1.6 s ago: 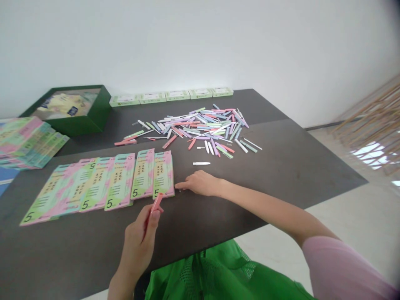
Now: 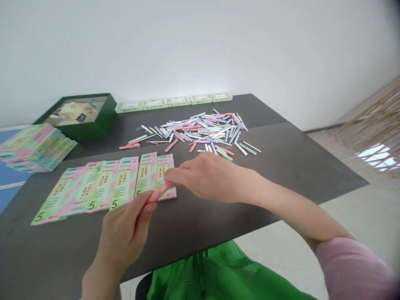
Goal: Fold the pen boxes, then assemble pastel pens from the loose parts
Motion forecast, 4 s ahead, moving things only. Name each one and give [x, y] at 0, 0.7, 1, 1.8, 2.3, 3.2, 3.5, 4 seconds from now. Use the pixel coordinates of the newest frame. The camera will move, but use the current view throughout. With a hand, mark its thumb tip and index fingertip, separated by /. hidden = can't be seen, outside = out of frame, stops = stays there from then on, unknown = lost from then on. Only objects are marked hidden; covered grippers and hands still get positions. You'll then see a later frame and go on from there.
pink pen barrel: [156, 196] [160, 197] [148, 188] [109, 114] [98, 131] [105, 114] hidden [140, 121]
right hand: [180, 174]/[173, 181] [178, 178]/[183, 188] [144, 169]/[160, 180] [63, 67]/[111, 90] [60, 122]/[93, 132] [49, 77]/[99, 107] unknown

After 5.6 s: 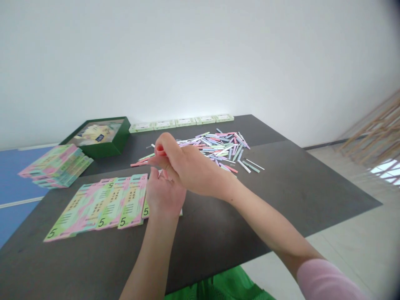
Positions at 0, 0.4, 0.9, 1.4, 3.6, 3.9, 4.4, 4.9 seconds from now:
pink pen barrel: [161, 155] [175, 157] [182, 165] [176, 171] [186, 165] stops
lilac pen barrel: hidden hidden hidden hidden hidden [184, 163] [160, 179] [157, 183]
left hand: [154, 161]/[171, 142] [159, 160]/[177, 146] [185, 172]/[183, 176] [180, 171]/[177, 166] [169, 164]/[168, 165] [189, 158]/[188, 158] [164, 178]/[166, 180] [161, 182]/[164, 174]
right hand: [154, 160]/[154, 154] [164, 151]/[169, 152] [179, 160]/[183, 161] [209, 162]/[208, 163] unknown

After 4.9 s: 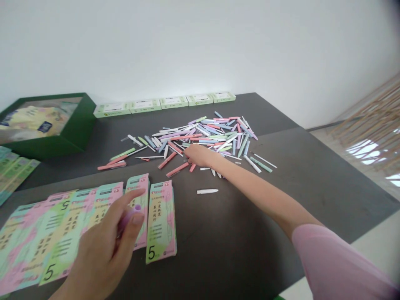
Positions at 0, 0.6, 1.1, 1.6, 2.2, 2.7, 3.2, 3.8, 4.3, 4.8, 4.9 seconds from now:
lilac pen barrel: [130, 216] [129, 217] [136, 233] [98, 236] [92, 175] [87, 130] [143, 135] [162, 132] [170, 120] [136, 181] hidden
left hand: [137, 213]/[144, 194] [131, 222]/[145, 188] [145, 233]/[147, 183] unknown
right hand: [186, 163]/[186, 158] [182, 200]/[170, 212] [180, 215]/[178, 239] unknown

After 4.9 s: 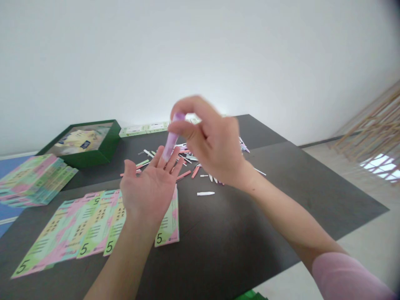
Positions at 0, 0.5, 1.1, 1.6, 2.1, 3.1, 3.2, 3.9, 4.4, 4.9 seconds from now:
lilac pen barrel: [173, 137] [175, 151] [176, 150] [175, 156] [172, 146] [162, 137] [176, 122] [171, 153] [172, 149] [170, 147]
left hand: [130, 155]/[161, 142] [135, 157]/[168, 147] [174, 172]/[169, 148] [170, 168]/[171, 149] [158, 158]/[162, 135] [141, 150]/[171, 136] [137, 150]/[170, 134] [152, 147]/[177, 138] [157, 154]/[172, 143] [173, 159]/[147, 129]
right hand: [172, 122]/[172, 129] [171, 134]/[178, 140] [184, 129]/[190, 150] [181, 133]/[188, 155] [180, 128]/[187, 148] [159, 104]/[170, 117] [161, 96]/[165, 111] [162, 141]/[175, 150] [175, 128]/[187, 147] [176, 122]/[187, 150]

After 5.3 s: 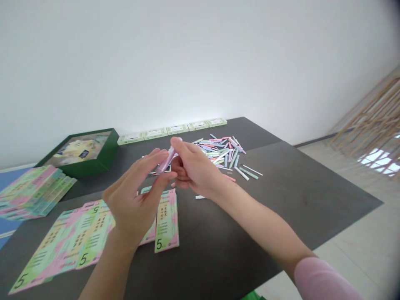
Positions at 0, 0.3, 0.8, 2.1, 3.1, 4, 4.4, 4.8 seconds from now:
lilac pen barrel: [168, 157] [170, 165] hidden hidden [168, 186] [168, 177] [160, 173] [169, 168]
left hand: [169, 169]/[162, 154] [164, 179]/[168, 174] [135, 192]/[139, 181] [176, 189]/[171, 186] [148, 179]/[157, 189] [152, 166]/[160, 168] [150, 164]/[156, 155] [142, 164]/[159, 147]
right hand: [168, 133]/[177, 155] [164, 155]/[170, 158] [186, 170]/[189, 166] [177, 187]/[179, 188] [177, 200]/[180, 190] [174, 185]/[172, 179] [161, 168]/[170, 174] [177, 166]/[186, 170]

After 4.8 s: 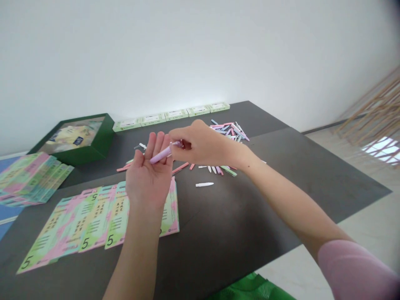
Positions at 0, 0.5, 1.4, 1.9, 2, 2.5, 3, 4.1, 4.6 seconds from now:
lilac pen barrel: [164, 153] [178, 136] [173, 155] [170, 168] [161, 168] [156, 153] [173, 165] hidden [154, 134]
left hand: [135, 150]/[153, 131] [144, 109]/[151, 94] unknown
right hand: [173, 152]/[184, 156] [187, 147]/[183, 160] [198, 154]/[172, 154] [191, 156]/[160, 146] [191, 157]/[162, 147] [197, 153]/[171, 136] [198, 152]/[174, 137] [174, 156]/[178, 153] [182, 139]/[180, 154]

